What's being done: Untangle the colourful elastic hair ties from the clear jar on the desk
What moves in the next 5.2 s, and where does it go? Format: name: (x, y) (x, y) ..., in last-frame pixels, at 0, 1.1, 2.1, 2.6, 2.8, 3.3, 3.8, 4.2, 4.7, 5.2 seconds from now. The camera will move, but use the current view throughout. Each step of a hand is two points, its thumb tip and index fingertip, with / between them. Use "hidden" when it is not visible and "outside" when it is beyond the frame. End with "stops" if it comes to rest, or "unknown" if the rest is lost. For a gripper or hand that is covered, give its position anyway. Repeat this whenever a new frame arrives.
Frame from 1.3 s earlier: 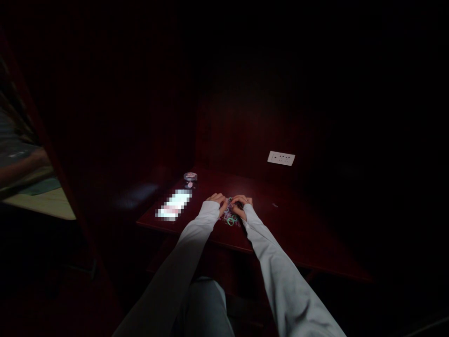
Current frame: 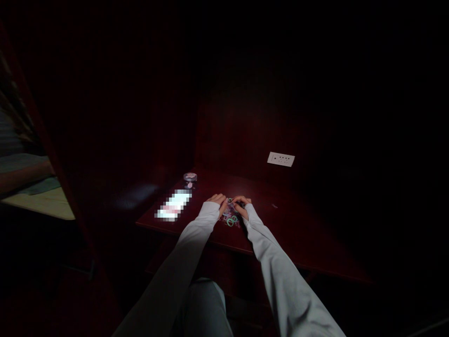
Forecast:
small dark hair tie: hidden hidden hidden hidden (237, 199) (260, 198) (279, 206) (278, 208) (278, 210) hidden
small pink hair tie: hidden hidden hidden hidden hidden hidden hidden hidden (230, 201) (274, 200)

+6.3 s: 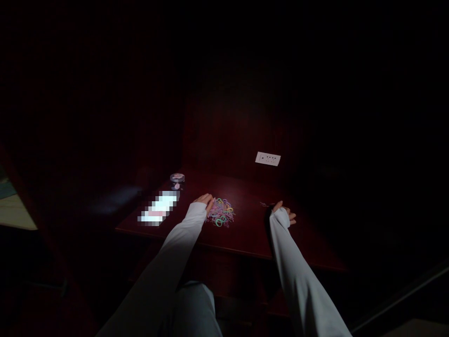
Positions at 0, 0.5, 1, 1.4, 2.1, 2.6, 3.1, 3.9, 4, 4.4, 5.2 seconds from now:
left hand: (212, 200)/(211, 205) (211, 199)/(211, 205) (210, 198)/(211, 202) (221, 215)/(219, 206) (213, 206)/(217, 204) (212, 201)/(215, 201) stops

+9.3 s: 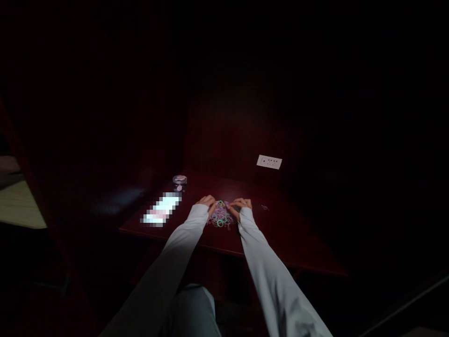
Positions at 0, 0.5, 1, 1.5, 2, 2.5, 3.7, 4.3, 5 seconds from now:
small pink hair tie: (227, 206) (268, 208) stops
left hand: (215, 202)/(216, 206) (215, 203)/(215, 208) (209, 197)/(210, 204) (202, 191)/(204, 205) stops
right hand: (229, 202)/(230, 206) (269, 207)/(269, 211) (271, 202)/(267, 205) (216, 208)/(215, 206) (207, 218)/(206, 207) (212, 211)/(211, 206) (223, 203)/(221, 205) (232, 199)/(228, 207) (229, 197)/(221, 209)

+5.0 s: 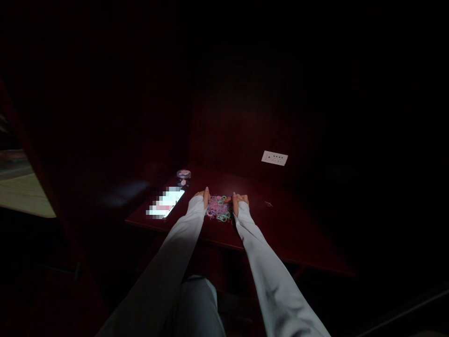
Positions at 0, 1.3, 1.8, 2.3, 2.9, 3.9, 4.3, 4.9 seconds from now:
left hand: (206, 187)/(209, 201) (223, 210)/(220, 199) (217, 206)/(218, 202) (214, 199)/(216, 200) (213, 199)/(218, 197) (209, 195)/(215, 195) stops
right hand: (232, 192)/(224, 204) (235, 189)/(226, 202) (241, 191)/(232, 204) (241, 192)/(233, 205) (239, 192)/(231, 206) (217, 209)/(216, 206) (213, 209)/(214, 206) (217, 203)/(218, 205)

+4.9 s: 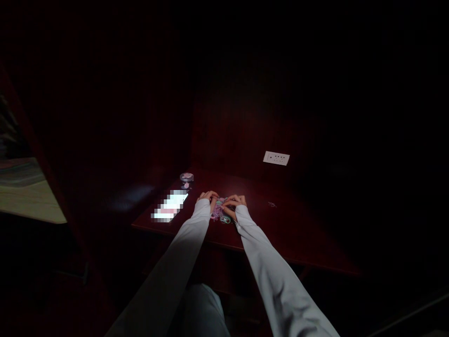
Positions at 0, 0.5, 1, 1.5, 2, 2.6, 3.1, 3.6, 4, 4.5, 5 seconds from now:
small purple hair tie: hidden (225, 199) (225, 200) (224, 200) (224, 201) (226, 200) (272, 202) stops
left hand: (213, 199)/(218, 199) (221, 200)/(223, 204) (221, 201)/(222, 204) (220, 200)/(221, 203) (219, 199)/(220, 202) (221, 200)/(222, 204) (215, 198)/(218, 200) (214, 197)/(217, 199) (212, 199)/(218, 199) (221, 206)/(222, 200) (222, 206)/(223, 199)
right hand: (220, 205)/(221, 207) (225, 200)/(226, 203) (225, 199)/(226, 202) (225, 197)/(225, 203) (224, 202)/(225, 203) (225, 200)/(226, 203) (278, 199)/(276, 204) (272, 197)/(268, 198) (229, 203)/(222, 200) (230, 201)/(224, 199) (229, 202)/(224, 205)

